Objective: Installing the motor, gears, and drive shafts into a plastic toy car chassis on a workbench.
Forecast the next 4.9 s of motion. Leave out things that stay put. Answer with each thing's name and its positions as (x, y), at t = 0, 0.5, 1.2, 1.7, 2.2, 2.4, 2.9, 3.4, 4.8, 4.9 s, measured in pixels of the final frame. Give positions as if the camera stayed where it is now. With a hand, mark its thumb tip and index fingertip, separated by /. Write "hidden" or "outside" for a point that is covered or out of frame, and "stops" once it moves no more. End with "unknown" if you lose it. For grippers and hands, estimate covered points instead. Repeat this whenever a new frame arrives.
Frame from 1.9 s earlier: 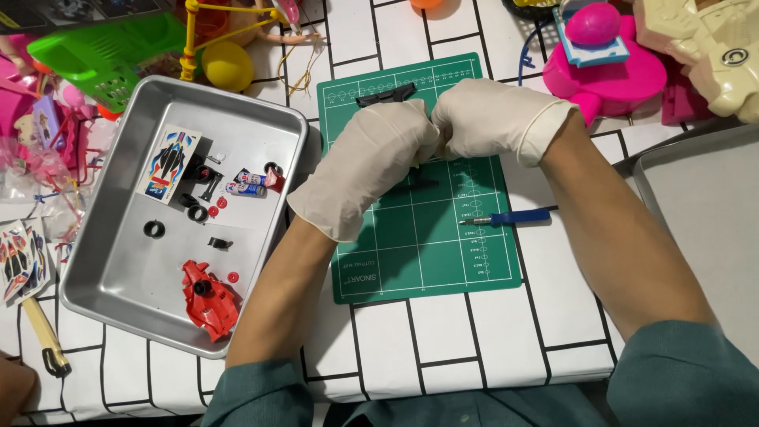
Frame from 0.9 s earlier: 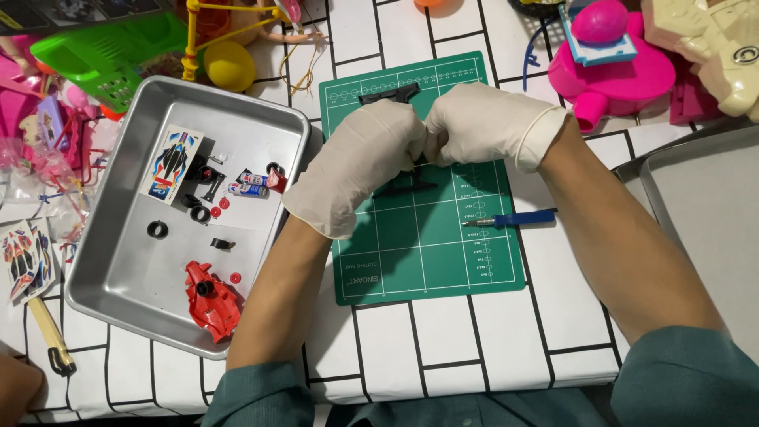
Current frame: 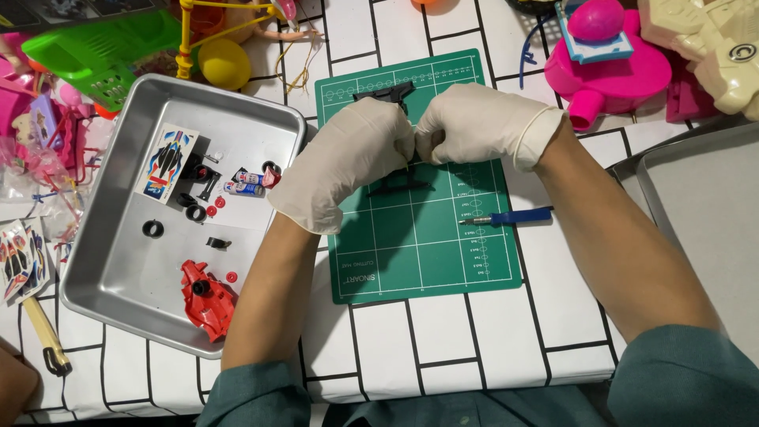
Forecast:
left hand: (406, 162)/(410, 161) (396, 164)/(406, 160) (392, 167)/(405, 160) (387, 163)/(399, 153) (382, 171)/(370, 144) (392, 177)/(383, 151) (385, 178)/(392, 163) (385, 172)/(389, 164) stops
right hand: (435, 161)/(422, 161) (427, 161)/(419, 159) (421, 161)/(417, 159) (419, 162)/(415, 161) (420, 164)/(414, 163) (418, 165)/(414, 163) (420, 165)/(411, 161) (417, 164)/(410, 160) (420, 155)/(416, 158) (416, 157)/(414, 160)

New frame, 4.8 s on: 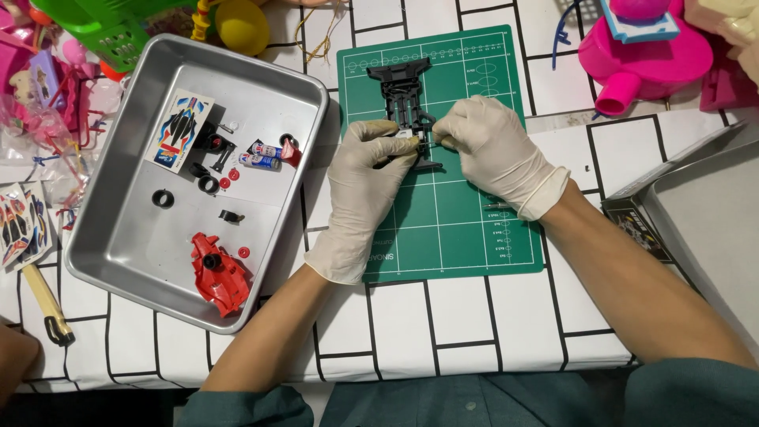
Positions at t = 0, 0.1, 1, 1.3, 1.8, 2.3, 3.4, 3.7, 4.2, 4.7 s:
right hand: (443, 135)/(440, 138) (439, 137)/(438, 140) (439, 137)/(436, 141) (443, 131)/(437, 139) (443, 129)/(439, 139) (446, 131)/(437, 142) (445, 134)/(436, 143) (446, 137)/(443, 142) (448, 154)/(442, 135) (444, 145)/(442, 141)

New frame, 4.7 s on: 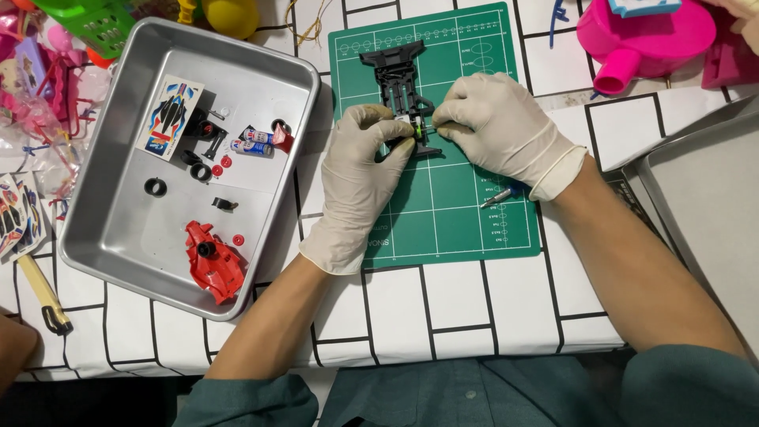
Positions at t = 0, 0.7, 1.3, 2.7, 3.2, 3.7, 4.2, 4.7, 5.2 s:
left hand: (409, 142)/(409, 127) (411, 146)/(408, 129) (410, 143)/(410, 130) (411, 139)/(415, 132) (411, 137)/(414, 134) (410, 138)/(417, 137) (407, 145)/(395, 121) (409, 146)/(402, 125) (407, 145)/(404, 122)

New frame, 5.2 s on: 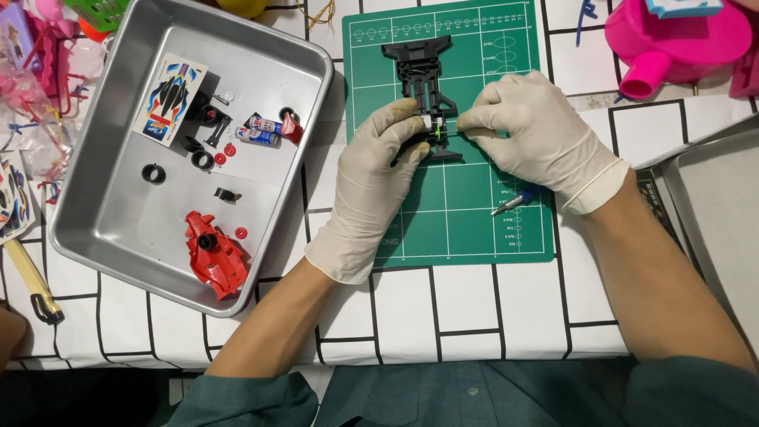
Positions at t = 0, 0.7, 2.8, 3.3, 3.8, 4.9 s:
black wheel hub: (192, 145) (192, 145) (192, 145) (192, 145) (190, 142) (513, 90)
left hand: (422, 143)/(422, 119) (414, 129)/(414, 115) (48, 303)/(110, 266) (175, 160)/(168, 151) (183, 145)/(172, 131) (474, 122)/(471, 95)
right hand: (468, 128)/(458, 129) (469, 128)/(458, 123) (467, 125)/(460, 127) (464, 126)/(456, 127) (469, 123)/(459, 122) (502, 101)/(504, 74)

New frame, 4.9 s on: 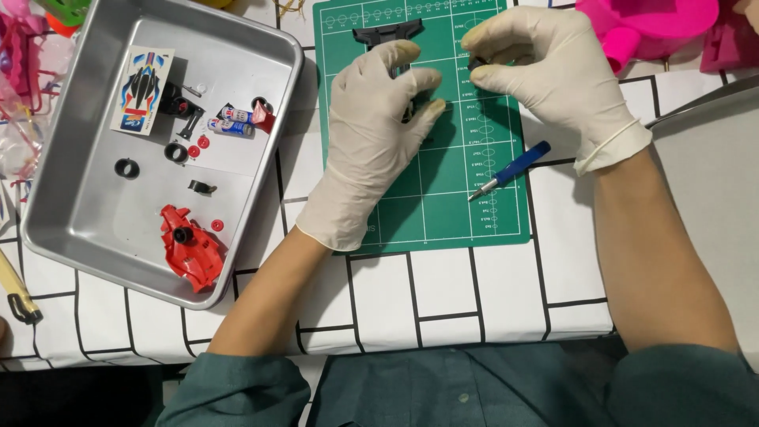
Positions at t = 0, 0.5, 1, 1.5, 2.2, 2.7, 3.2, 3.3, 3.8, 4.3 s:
black toy car chassis: (394, 74) (390, 65) (384, 58) (385, 62) (382, 62) (370, 63) (366, 62) (365, 60) hidden hidden
black wheel hub: (477, 65) (464, 93) (455, 99) (450, 103) (449, 108) (446, 104) (442, 103) (440, 100) stops
left hand: (440, 100)/(432, 71) (435, 108)/(433, 96) (431, 106)/(429, 99) (426, 104)/(425, 101) (427, 105)/(422, 101) (420, 103)/(420, 105) (415, 100)/(417, 105) (417, 102)/(419, 104) (419, 99)/(417, 103) (425, 99)/(422, 104)
right hand: (466, 77)/(465, 48) (465, 106)/(454, 87) (459, 108)/(450, 88) (456, 107)/(447, 90) (452, 111)/(449, 91) (451, 101)/(447, 88) (443, 93)/(442, 91) (440, 90)/(443, 92) (442, 81)/(449, 100) (440, 104)/(440, 83)

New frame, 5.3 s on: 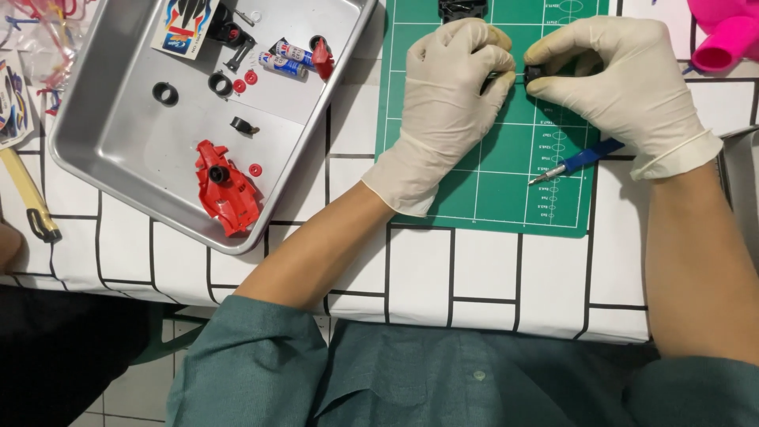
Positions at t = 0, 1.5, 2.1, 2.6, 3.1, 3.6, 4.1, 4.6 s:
black toy car chassis: (464, 26) (499, 32) (499, 32) (490, 16) (474, 15) (470, 15) (466, 9) (461, 10)
black rubber tire: (221, 84) (224, 84) (582, 33) (571, 59) (554, 71) (547, 70) stops
left hand: (513, 71)/(508, 67) (226, 88)/(222, 86) (574, 63)/outside (532, 90)/(537, 33) (533, 89)/(526, 61) (529, 84)/(528, 60) (528, 81)/(522, 70) (528, 83)/(525, 69)
right hand: (528, 87)/(528, 58) (543, 88)/(537, 49) (620, 14)/(596, 14) (571, 71)/(567, 39) (553, 85)/(548, 49) (546, 76)/(545, 49) stops

